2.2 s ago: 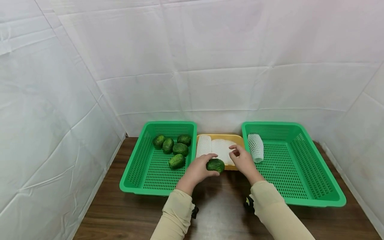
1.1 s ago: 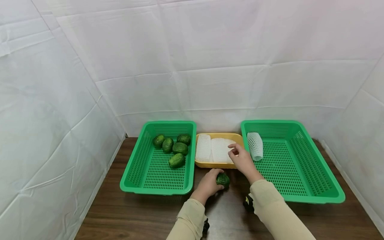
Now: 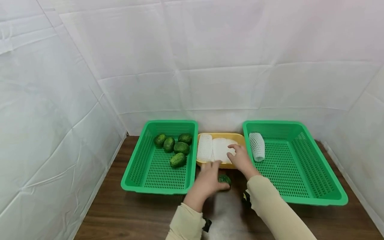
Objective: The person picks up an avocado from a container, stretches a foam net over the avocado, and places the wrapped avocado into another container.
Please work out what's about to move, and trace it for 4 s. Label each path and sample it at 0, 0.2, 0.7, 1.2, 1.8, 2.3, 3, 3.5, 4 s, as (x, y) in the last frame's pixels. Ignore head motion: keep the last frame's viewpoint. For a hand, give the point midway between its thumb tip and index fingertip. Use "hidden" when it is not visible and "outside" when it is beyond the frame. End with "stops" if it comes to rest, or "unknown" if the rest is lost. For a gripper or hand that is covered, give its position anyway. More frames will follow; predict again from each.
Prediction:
dark green avocado: (224, 181) (224, 181) (224, 181) (224, 181) (224, 181) (224, 181) (218, 184) (226, 141) (221, 145)
white foam net: (221, 149) (221, 149) (221, 149) (213, 141) (216, 156) (207, 156) (209, 158) stops
left hand: (223, 170) (207, 158) (203, 157) (203, 149) (207, 157) (213, 156) stops
right hand: (228, 149) (224, 150) (225, 150) (221, 145) (227, 150) (220, 160) (217, 180) (230, 137) (223, 138)

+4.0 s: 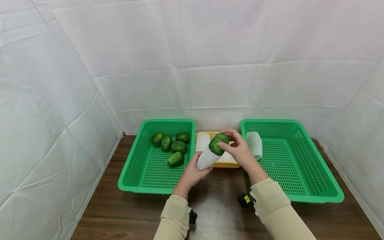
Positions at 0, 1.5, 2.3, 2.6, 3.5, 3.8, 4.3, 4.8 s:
dark green avocado: (219, 144) (204, 155) (200, 161) (201, 162) (202, 167) (202, 168) (211, 158) (264, 132)
white foam net: (208, 159) (203, 162) (200, 166) (200, 166) (202, 168) (202, 169) (211, 157) (264, 130)
left hand: (211, 158) (208, 154) (204, 152) (204, 151) (199, 150) (198, 151) (195, 148) (194, 155)
right hand: (221, 137) (208, 147) (203, 153) (203, 156) (204, 161) (202, 163) (214, 150) (265, 128)

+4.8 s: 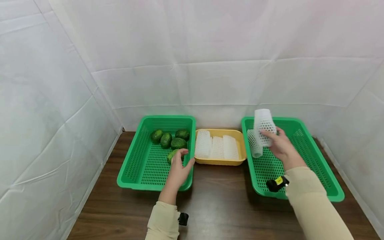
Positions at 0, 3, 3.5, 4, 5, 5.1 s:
dark green avocado: (265, 131) (269, 140) stops
white foam net: (265, 128) (269, 142) stops
left hand: (194, 153) (195, 163) stops
right hand: (266, 127) (273, 142) (273, 141) (261, 138) (248, 150) (248, 151)

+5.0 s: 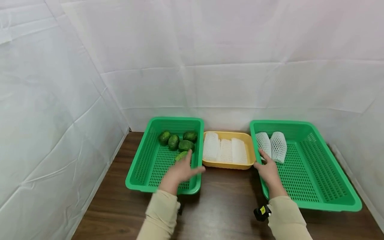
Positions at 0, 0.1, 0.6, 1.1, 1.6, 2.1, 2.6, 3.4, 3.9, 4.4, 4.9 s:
green avocado: (181, 157) (181, 157) (184, 158) (184, 158) (182, 151) (187, 146) (195, 143) (226, 150) (229, 158) (231, 167) (231, 172)

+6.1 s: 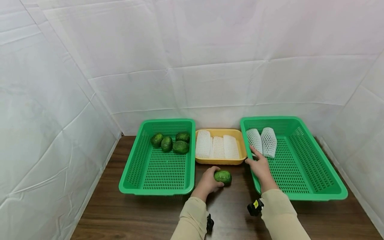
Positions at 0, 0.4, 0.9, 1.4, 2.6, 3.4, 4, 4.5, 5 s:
green avocado: (223, 177) (223, 177) (221, 178) (221, 178) (221, 178) (221, 178) (221, 178) (220, 177) (222, 136)
white foam net: (203, 143) (203, 143) (203, 143) (203, 143) (206, 139) (212, 156) (207, 158) stops
left hand: (223, 174) (223, 175) (208, 154) (199, 155) (200, 154) (205, 155) (212, 154) stops
right hand: (249, 151) (249, 151) (249, 151) (240, 142) (213, 145) (220, 152) (221, 158) (223, 174) (227, 135)

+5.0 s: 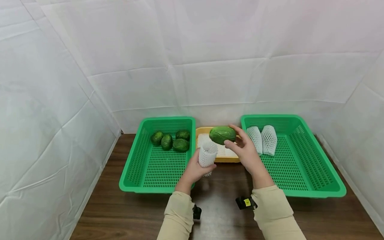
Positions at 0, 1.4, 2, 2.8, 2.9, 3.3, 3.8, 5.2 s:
green avocado: (223, 135) (204, 153) (203, 154) (202, 156) (203, 157) (217, 143) (282, 124) (284, 139)
white foam net: (208, 155) (204, 157) (202, 157) (202, 157) (203, 158) (216, 143) (282, 124) (283, 140)
left hand: (213, 155) (208, 151) (208, 151) (202, 147) (203, 147) (201, 145) (203, 148) (208, 152)
right hand: (227, 134) (210, 145) (206, 149) (207, 151) (206, 153) (219, 140) (284, 123) (285, 140)

